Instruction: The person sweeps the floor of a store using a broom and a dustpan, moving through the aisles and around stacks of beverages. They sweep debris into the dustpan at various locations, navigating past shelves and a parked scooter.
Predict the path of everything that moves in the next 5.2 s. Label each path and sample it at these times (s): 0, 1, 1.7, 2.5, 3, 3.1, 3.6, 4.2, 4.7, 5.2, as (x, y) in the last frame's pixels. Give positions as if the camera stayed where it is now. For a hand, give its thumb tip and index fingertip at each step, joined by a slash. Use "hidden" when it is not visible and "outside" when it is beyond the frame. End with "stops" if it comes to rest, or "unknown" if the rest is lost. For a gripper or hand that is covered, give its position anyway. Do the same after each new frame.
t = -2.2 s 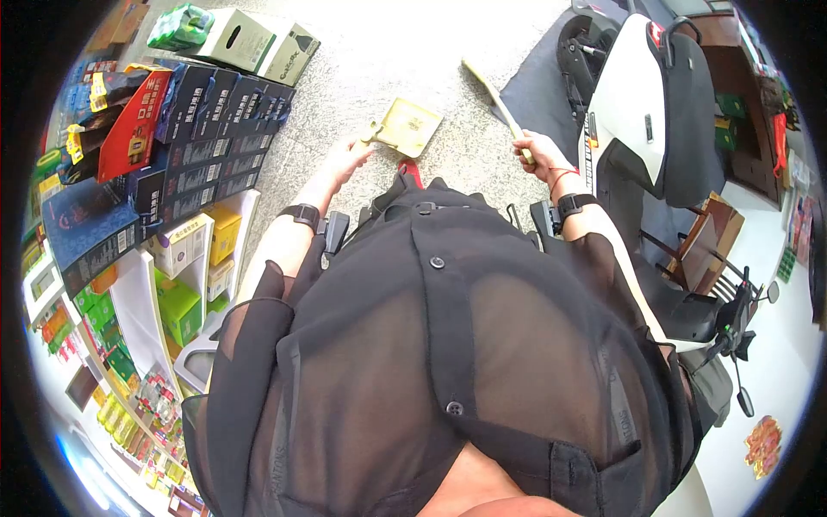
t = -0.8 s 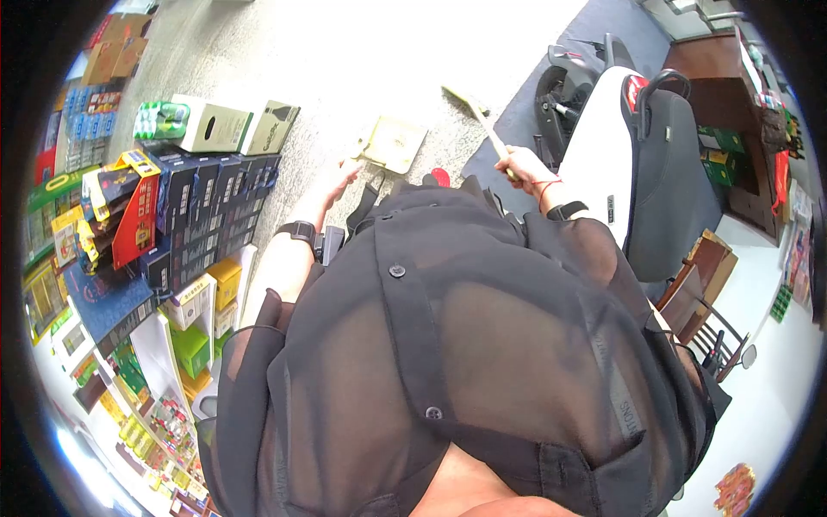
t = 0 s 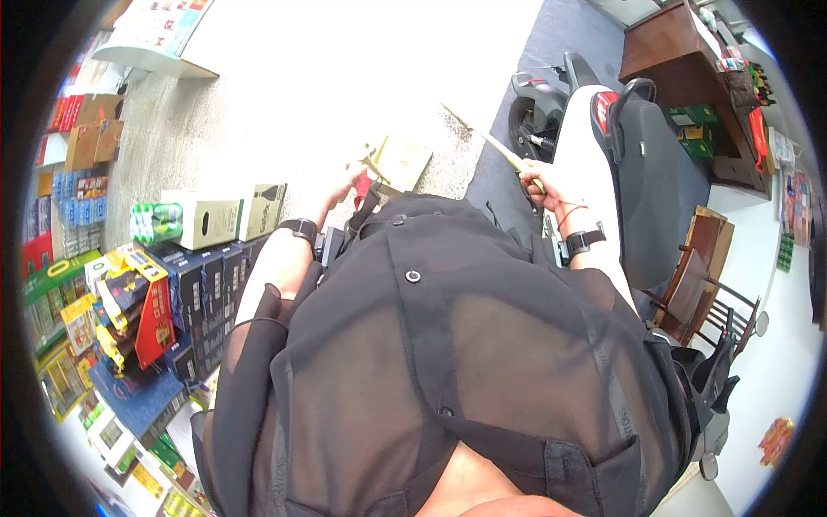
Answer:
yellow-green dustpan: (399, 164) (312, 70) (363, 13) outside outside outside outside outside outside outside
yellow-green broom: (491, 140) (362, 58) (459, 2) outside outside outside outside outside outside outside
left hand: (366, 174)/(353, 170) (285, 87)/(286, 89) (329, 17)/(325, 25) outside outside outside outside outside outside outside
right hand: (523, 175)/(523, 173) (401, 81)/(403, 80) (466, 19)/(467, 19) outside outside outside outside outside outside outside

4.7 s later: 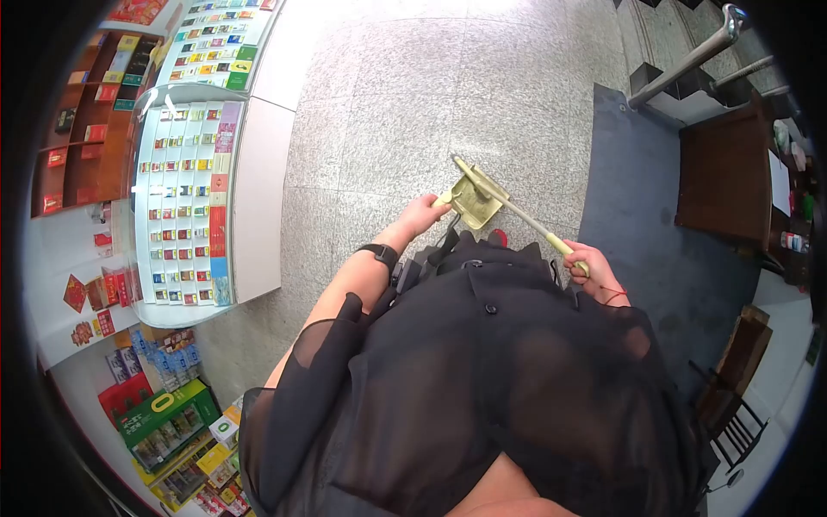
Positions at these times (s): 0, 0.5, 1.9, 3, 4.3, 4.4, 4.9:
yellow-green dustpan: (472, 204) (506, 150) (457, 27) outside outside outside outside
yellow-green broom: (518, 211) (596, 150) (567, 28) outside outside outside outside
left hand: (448, 206)/(442, 209) (474, 156)/(469, 156) (428, 36)/(423, 43) outside outside outside outside
right hand: (571, 258)/(563, 242) (622, 207)/(620, 192) (576, 44)/(578, 46) outside/(619, 3) outside outside outside

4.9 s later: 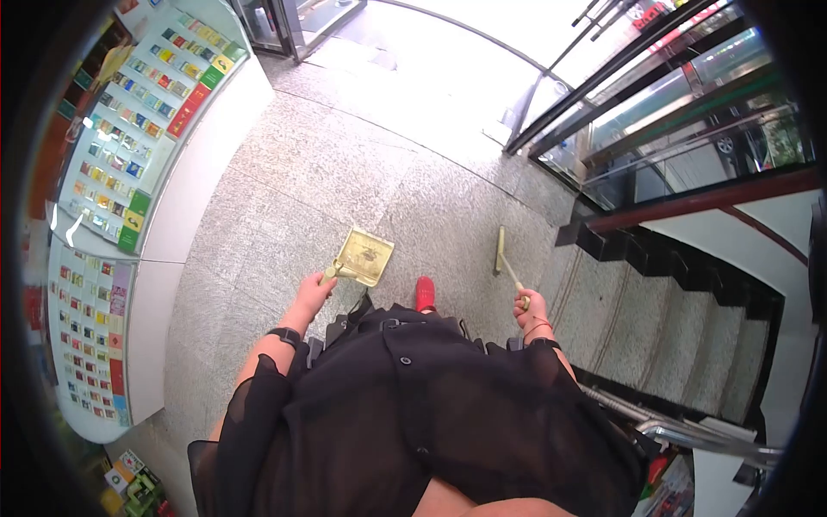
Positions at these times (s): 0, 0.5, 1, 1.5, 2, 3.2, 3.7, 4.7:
yellow-green dustpan: (363, 257) (394, 234) (385, 235) (344, 266) (301, 292) (273, 265) (259, 259) (238, 373)
yellow-green broom: (509, 269) (449, 225) (466, 171) (390, 220) (338, 235) (264, 173) (247, 166) (192, 275)
left hand: (335, 281)/(333, 285) (367, 256)/(364, 262) (356, 266)/(355, 274) (329, 295)/(328, 301) (294, 324)/(295, 328) (272, 318)/(280, 324) (263, 314)/(271, 317) (256, 394)/(265, 396)
right hand: (522, 290)/(520, 291) (498, 255)/(485, 247) (502, 198)/(491, 189) (431, 234)/(424, 230) (397, 228)/(387, 222) (296, 149)/(296, 153) (263, 169)/(265, 167) (203, 259)/(206, 257)

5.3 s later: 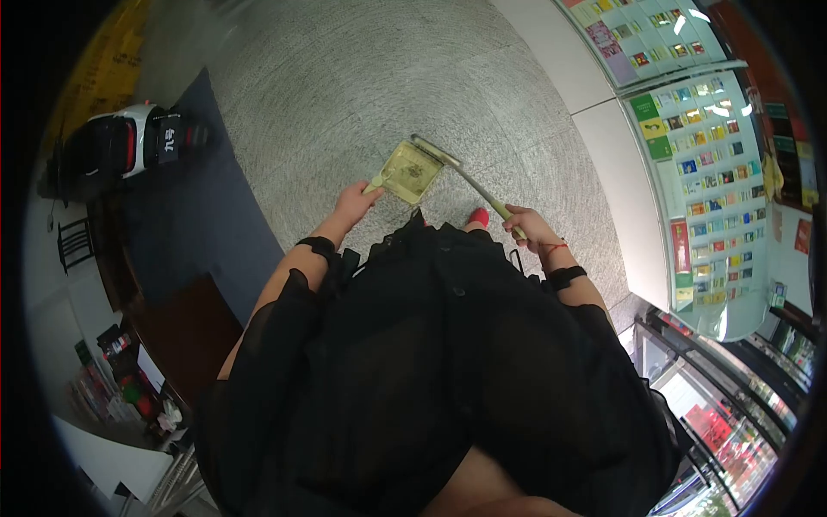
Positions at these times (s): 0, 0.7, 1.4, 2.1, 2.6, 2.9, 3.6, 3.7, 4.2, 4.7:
yellow-green dustpan: (408, 173) (427, 109) (427, 80) (383, 30) (389, 15) outside outside outside outside outside
yellow-green broom: (469, 180) (577, 84) (497, 57) outside outside outside outside outside outside outside
left hand: (381, 190)/(373, 197) (400, 127)/(396, 138) (400, 96)/(400, 109) (369, 45)/(367, 56) (378, 30)/(375, 41) (390, 1)/(387, 13) outside outside outside outside
right hand: (509, 223)/(505, 208) (606, 110)/(602, 109) (542, 78)/(530, 75) (535, 8)/(529, 10) outside/(501, 0) outside outside outside outside outside

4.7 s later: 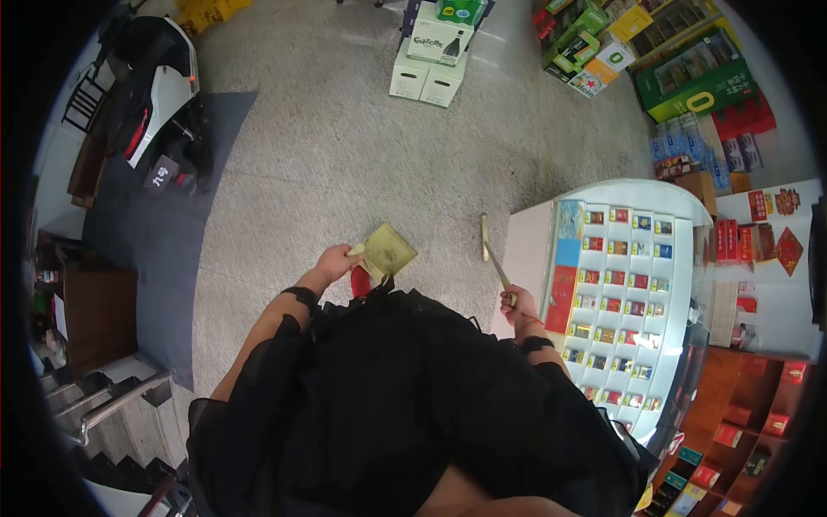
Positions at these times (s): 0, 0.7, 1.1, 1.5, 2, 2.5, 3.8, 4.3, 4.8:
yellow-green dustpan: (385, 252) (356, 209) (396, 191) (437, 176) (457, 170) (463, 127) (493, 84) (525, 80) (539, 81)
yellow-green broom: (496, 264) (411, 226) (492, 192) (542, 180) (515, 181) (559, 151) (570, 121) (572, 116) (582, 108)
left hand: (361, 257)/(351, 260) (343, 217)/(336, 221) (372, 198)/(364, 207) (415, 178)/(407, 186) (444, 158)/(435, 166) (451, 124)/(440, 131) (488, 80)/(479, 83) (523, 79)/(513, 83) (539, 79)/(528, 81)
right hand: (507, 288)/(507, 287) (456, 259)/(449, 250) (535, 226)/(526, 219) (551, 199)/(553, 202) (557, 202)/(546, 198) (577, 178)/(572, 175) (588, 142)/(585, 142) (590, 134)/(588, 134) (619, 127)/(611, 129)

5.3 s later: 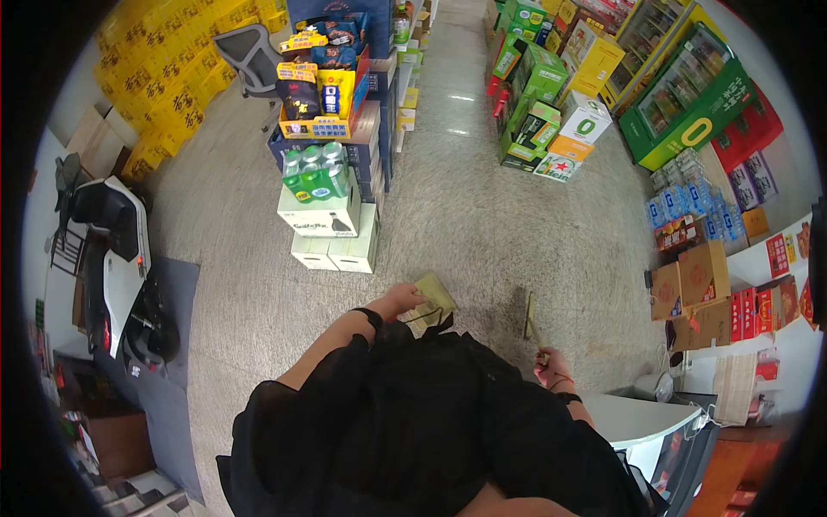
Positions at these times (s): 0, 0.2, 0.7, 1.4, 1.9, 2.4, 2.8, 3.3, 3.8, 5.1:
yellow-green dustpan: (432, 300) (433, 284) (421, 243) (441, 216) (484, 212) (518, 215) (543, 206) (542, 173) (538, 152) (608, 178)
yellow-green broom: (534, 328) (502, 322) (464, 270) (533, 304) (534, 244) (574, 250) (602, 268) (570, 200) (577, 194) (636, 208)
left hand: (427, 301)/(416, 301) (428, 285)/(416, 285) (414, 244)/(408, 242) (423, 215)/(417, 218) (467, 211)/(458, 214) (504, 211)/(494, 214) (537, 202)/(526, 204) (539, 173)/(531, 172) (533, 153)/(525, 154) (606, 173)/(597, 173)
right hand: (543, 350)/(543, 351) (524, 344)/(524, 349) (502, 307)/(497, 304) (539, 321)/(536, 323) (550, 280)/(546, 281) (602, 290)/(595, 288) (602, 285)/(600, 288) (584, 221)/(580, 225) (598, 219)/(593, 222) (653, 232)/(648, 231)

